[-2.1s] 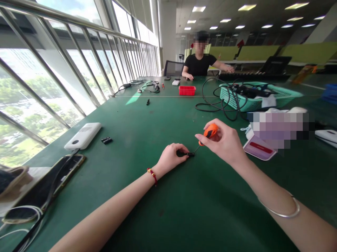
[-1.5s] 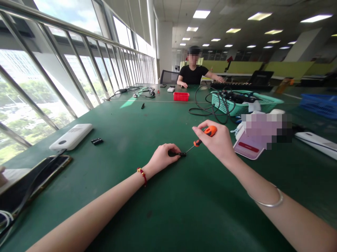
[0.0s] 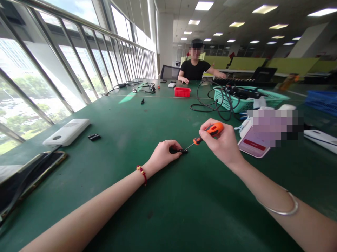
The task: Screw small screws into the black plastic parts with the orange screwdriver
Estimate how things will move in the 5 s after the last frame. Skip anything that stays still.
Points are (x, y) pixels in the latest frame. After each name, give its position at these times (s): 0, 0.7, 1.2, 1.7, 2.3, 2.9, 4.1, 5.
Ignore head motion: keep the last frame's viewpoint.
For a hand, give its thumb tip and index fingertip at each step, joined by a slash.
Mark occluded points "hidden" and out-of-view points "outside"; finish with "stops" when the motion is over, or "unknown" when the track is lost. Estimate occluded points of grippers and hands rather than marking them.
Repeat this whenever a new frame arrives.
orange screwdriver: (205, 137) (202, 141) (197, 140) (202, 138) (203, 139) (200, 143) (205, 140) (187, 128)
right hand: (200, 132)/(204, 137) (193, 136)/(199, 142) (191, 139)/(195, 138) (198, 135)/(204, 139) (196, 131)/(203, 139) (194, 131)/(199, 139) (204, 129)/(207, 139) (176, 122)/(187, 128)

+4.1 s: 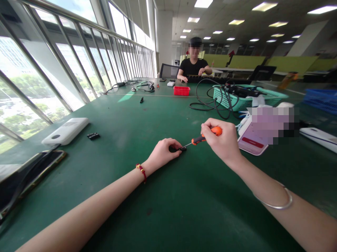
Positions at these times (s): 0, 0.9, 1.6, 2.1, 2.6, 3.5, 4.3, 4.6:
orange screwdriver: (204, 137) (185, 126) (187, 127) (188, 127) (186, 130) (199, 140) stops
black plastic part: (178, 148) (178, 149) (178, 148) (178, 149) (178, 149) (176, 148) (166, 145) (165, 144)
left hand: (180, 152)/(183, 150) (180, 152)/(181, 151) (180, 152)/(181, 150) (179, 152)/(181, 150) (179, 152)/(181, 151) (176, 151)/(179, 150) (167, 147)/(167, 146) (164, 146)/(165, 144)
right hand: (203, 127)/(205, 136) (175, 120)/(186, 126) (180, 124)/(184, 122) (177, 120)/(187, 127) (175, 124)/(185, 130) (192, 135)/(196, 141) (197, 144)/(196, 142) (197, 145)/(196, 142)

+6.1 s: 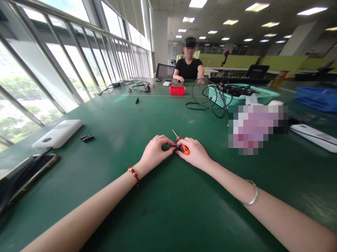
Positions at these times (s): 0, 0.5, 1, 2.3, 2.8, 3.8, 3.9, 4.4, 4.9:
orange screwdriver: (182, 145) (184, 145) (195, 138) stops
black plastic part: (172, 148) (173, 151) (173, 150) (163, 148) (90, 154) (101, 155) stops
left hand: (174, 148)/(175, 148) (173, 155)/(175, 155) (172, 151)/(171, 151) (163, 152)/(165, 155) (93, 158)/(90, 160) (106, 159)/(102, 157) (105, 159)/(102, 157) (103, 159)/(101, 159) (105, 159)/(101, 160)
right hand: (178, 152)/(178, 149) (181, 154)/(179, 149) (191, 144)/(189, 142) (195, 142)/(193, 141) stops

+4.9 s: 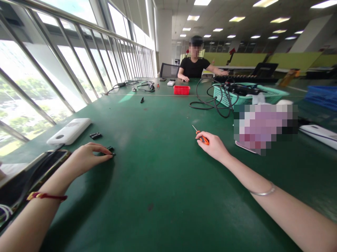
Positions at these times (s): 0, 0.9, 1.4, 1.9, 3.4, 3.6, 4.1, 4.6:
orange screwdriver: (202, 137) (202, 138) (202, 137) (200, 137) (204, 106) (197, 111) stops
black plastic part: (110, 150) (108, 149) (108, 151) (140, 150) (176, 131) stops
left hand: (112, 156)/(109, 157) (108, 150)/(105, 150) unknown
right hand: (199, 142)/(197, 141) (199, 142)/(197, 141) (199, 142)/(197, 141) (196, 143)/(196, 138) (201, 98)/(207, 104) (195, 104)/(200, 108) stops

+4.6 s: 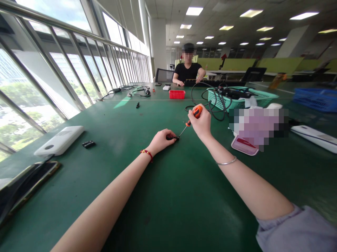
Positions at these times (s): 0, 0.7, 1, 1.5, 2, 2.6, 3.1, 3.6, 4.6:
right hand: (189, 111)/(195, 115) (189, 112)/(195, 115) (188, 111)/(194, 116) (189, 112)/(191, 109) (188, 110)/(189, 107) (184, 113)/(187, 112) (183, 111)/(189, 115) (181, 112)/(187, 117) (181, 115)/(186, 118)

